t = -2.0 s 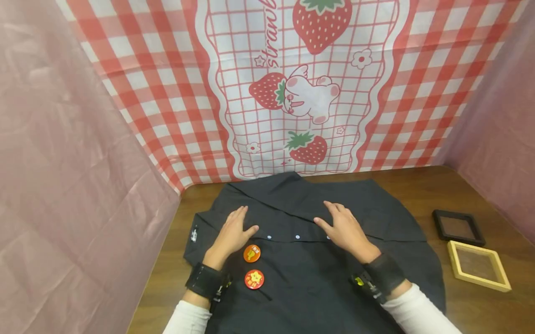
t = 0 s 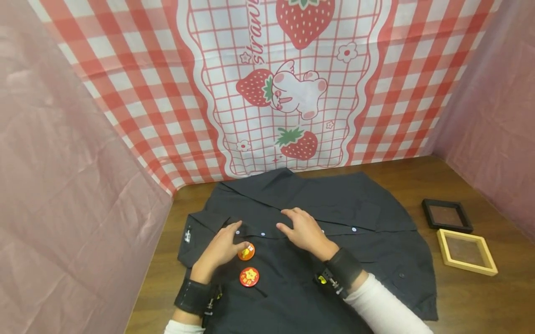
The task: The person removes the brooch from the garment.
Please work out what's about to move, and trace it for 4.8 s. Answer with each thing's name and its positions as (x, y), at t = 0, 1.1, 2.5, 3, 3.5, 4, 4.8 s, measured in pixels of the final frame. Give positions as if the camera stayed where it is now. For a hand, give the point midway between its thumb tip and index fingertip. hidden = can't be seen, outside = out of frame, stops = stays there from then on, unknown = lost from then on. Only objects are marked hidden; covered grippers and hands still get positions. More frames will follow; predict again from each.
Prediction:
left hand: (250, 232) (248, 240) (248, 246) stops
right hand: (284, 218) (269, 227) (256, 243) (253, 245) (251, 248) stops

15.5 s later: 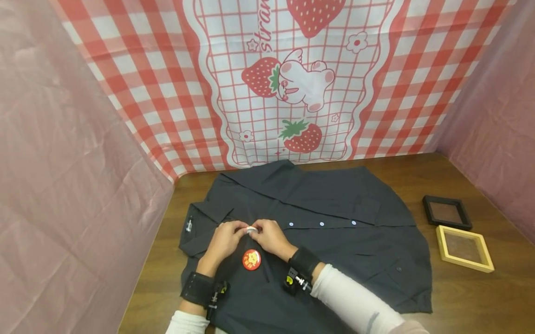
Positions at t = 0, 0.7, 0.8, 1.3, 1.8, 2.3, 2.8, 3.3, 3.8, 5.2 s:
right hand: (256, 231) (256, 231) (256, 231) (258, 230) (260, 227) (262, 224) (264, 221) stops

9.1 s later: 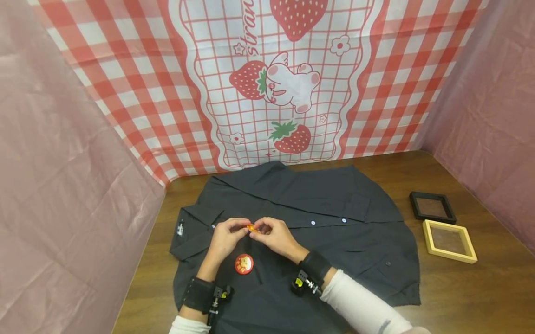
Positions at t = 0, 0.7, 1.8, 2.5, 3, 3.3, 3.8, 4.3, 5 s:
round orange pin brooch: (252, 227) (255, 228) (258, 227) (265, 226) (271, 226) (275, 225) (284, 224) (290, 223) (304, 218)
right hand: (258, 230) (258, 230) (258, 229) (267, 228) (272, 228) (276, 228) (284, 227) (289, 225) (304, 220)

